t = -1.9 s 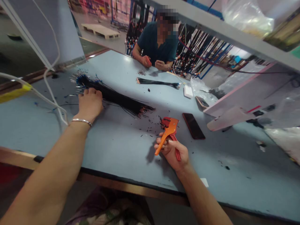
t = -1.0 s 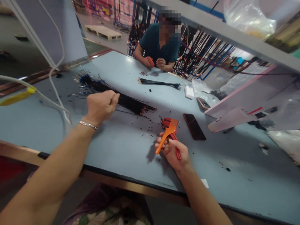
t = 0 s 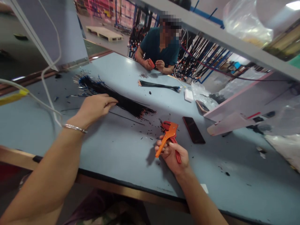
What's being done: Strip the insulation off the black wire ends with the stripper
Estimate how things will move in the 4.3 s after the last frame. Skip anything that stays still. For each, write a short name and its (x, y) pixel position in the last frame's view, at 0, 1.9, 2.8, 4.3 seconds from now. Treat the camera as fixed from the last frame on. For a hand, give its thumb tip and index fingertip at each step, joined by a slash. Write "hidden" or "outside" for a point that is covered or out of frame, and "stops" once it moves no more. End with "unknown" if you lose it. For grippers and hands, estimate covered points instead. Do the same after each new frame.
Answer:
orange and red wire stripper: (170, 134) (176, 132) (172, 136) (175, 133)
thin black wire: (91, 109) hidden (109, 126) (117, 123)
right hand: (170, 144)/(163, 139) (168, 144)/(168, 136) (170, 154)/(163, 142) (168, 152)/(166, 140)

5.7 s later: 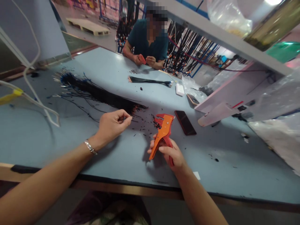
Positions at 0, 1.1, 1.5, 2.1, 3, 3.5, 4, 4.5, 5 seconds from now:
orange and red wire stripper: (163, 132) (154, 136) (156, 136) (154, 138) (155, 136) (153, 137) (155, 137) stops
thin black wire: (94, 119) (98, 121) (101, 117) stops
left hand: (131, 118)/(128, 122) (136, 122)/(133, 125) (137, 124)/(137, 125) (137, 125)/(137, 128) (135, 124)/(136, 127) (138, 125)/(138, 128) stops
right hand: (160, 148)/(156, 138) (154, 157)/(147, 145) (158, 155)/(148, 146) (154, 159)/(146, 149) (155, 158)/(147, 147) (153, 159)/(145, 149) (155, 157)/(146, 149) (154, 158)/(148, 151) (152, 157)/(147, 151)

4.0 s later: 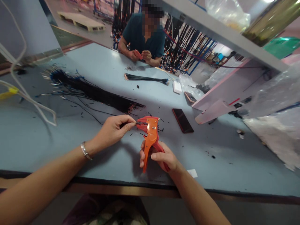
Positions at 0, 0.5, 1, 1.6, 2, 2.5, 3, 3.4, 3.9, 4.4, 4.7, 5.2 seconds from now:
orange and red wire stripper: (151, 137) (152, 139) (151, 139) (150, 139) (149, 139) (149, 137) (151, 135) (153, 135) (152, 132) (149, 132) (147, 131) (146, 132)
left hand: (135, 124)/(135, 127) (136, 124)/(136, 127) (135, 124)/(136, 127) (135, 125)/(135, 129) (135, 124)/(133, 129) (135, 124)/(133, 129) (136, 123)/(135, 127) (133, 122)/(132, 127) (134, 121)/(132, 126) (135, 127)/(132, 132) (137, 129)/(134, 135) (138, 133)/(136, 137)
right hand: (152, 157)/(143, 149) (151, 158)/(145, 151) (148, 158)/(144, 151) (145, 156)/(144, 152) (143, 154)/(143, 153) (142, 151)/(144, 154) (150, 152)/(144, 146) (159, 148)/(151, 141) (149, 151)/(146, 142) (144, 152)/(143, 141) (142, 152)/(141, 142) (141, 151)/(140, 147)

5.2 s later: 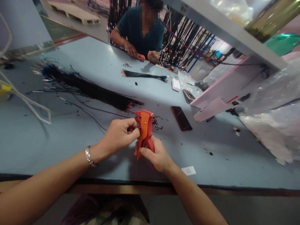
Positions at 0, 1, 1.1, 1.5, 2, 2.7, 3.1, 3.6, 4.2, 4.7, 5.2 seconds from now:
orange and red wire stripper: (145, 130) (143, 131) (143, 131) (154, 127) (158, 130) (152, 135) (151, 136) (150, 136) (151, 137) (151, 139) (151, 140)
thin black wire: (95, 120) (96, 122) (97, 122) (95, 123) (91, 120) (87, 115) (89, 115) (89, 115) (90, 115) (89, 117) (90, 117)
left hand: (136, 131)/(134, 136) (139, 129)/(137, 135) (139, 129)/(137, 134) (137, 125)/(136, 129) (129, 119)/(130, 121) (133, 122)/(133, 124) (134, 122)/(134, 125) (134, 123)/(134, 127) stops
right hand: (140, 150)/(139, 146) (140, 146)/(142, 146) (140, 145)/(143, 146) (147, 139)/(147, 137) (158, 147)/(151, 140) (155, 153)/(146, 146) (154, 154)/(144, 147) (152, 155)/(143, 149) (149, 155)/(145, 152) (146, 157)/(144, 153) (145, 157)/(144, 156)

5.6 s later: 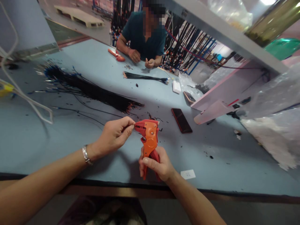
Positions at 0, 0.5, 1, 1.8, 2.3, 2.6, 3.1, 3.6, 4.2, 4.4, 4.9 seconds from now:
orange and red wire stripper: (150, 142) (151, 136) (153, 134) (149, 134) (152, 131) (151, 130) (149, 130) (146, 131) (145, 132) (145, 132) (147, 131)
thin black wire: (91, 118) (92, 118) (87, 116) (88, 118) (88, 122) (93, 124) (92, 124) (92, 124) (94, 126) stops
left hand: (134, 126)/(133, 130) (132, 123)/(132, 127) (130, 120)/(128, 124) (130, 120)/(128, 122) (132, 122)/(130, 124) (135, 127)/(133, 131) (135, 129)/(133, 133) (135, 131)/(133, 135) (136, 131)/(134, 136) (138, 131)/(135, 135) (140, 129)/(137, 133)
right hand: (142, 160)/(143, 162) (146, 152)/(145, 151) (150, 152)/(144, 143) (145, 152)/(142, 144) (145, 147)/(144, 140) (143, 149)/(143, 140) (140, 150)/(141, 141) (138, 150)/(140, 145) (138, 148)/(140, 146) (137, 147)/(140, 147) (138, 142)/(142, 145)

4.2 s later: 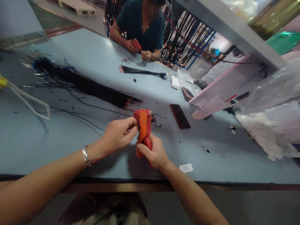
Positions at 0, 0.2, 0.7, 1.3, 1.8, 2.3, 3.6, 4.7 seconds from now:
orange and red wire stripper: (144, 129) (144, 129) (146, 128) (143, 138) (148, 133) (158, 127) (153, 129) (154, 130)
thin black wire: (90, 123) (90, 123) (91, 125) (82, 119) (81, 120) (80, 120) (73, 100) (78, 104)
thin black wire: (88, 105) (88, 105) (89, 105) (87, 104) (85, 104) (85, 104) (79, 98) (83, 103)
left hand: (135, 128)/(133, 133) (137, 128)/(134, 132) (139, 126)/(136, 130) (124, 113)/(123, 114) (124, 116)/(124, 116) (126, 121)/(124, 120) (116, 109)/(120, 110) (119, 114)/(124, 116)
right hand: (137, 145)/(139, 142) (137, 144)/(140, 144) (137, 139)/(141, 142) (150, 147)/(140, 148) (152, 142)/(143, 142) (163, 132)/(154, 131) (157, 139)/(147, 136) (157, 141)/(148, 136)

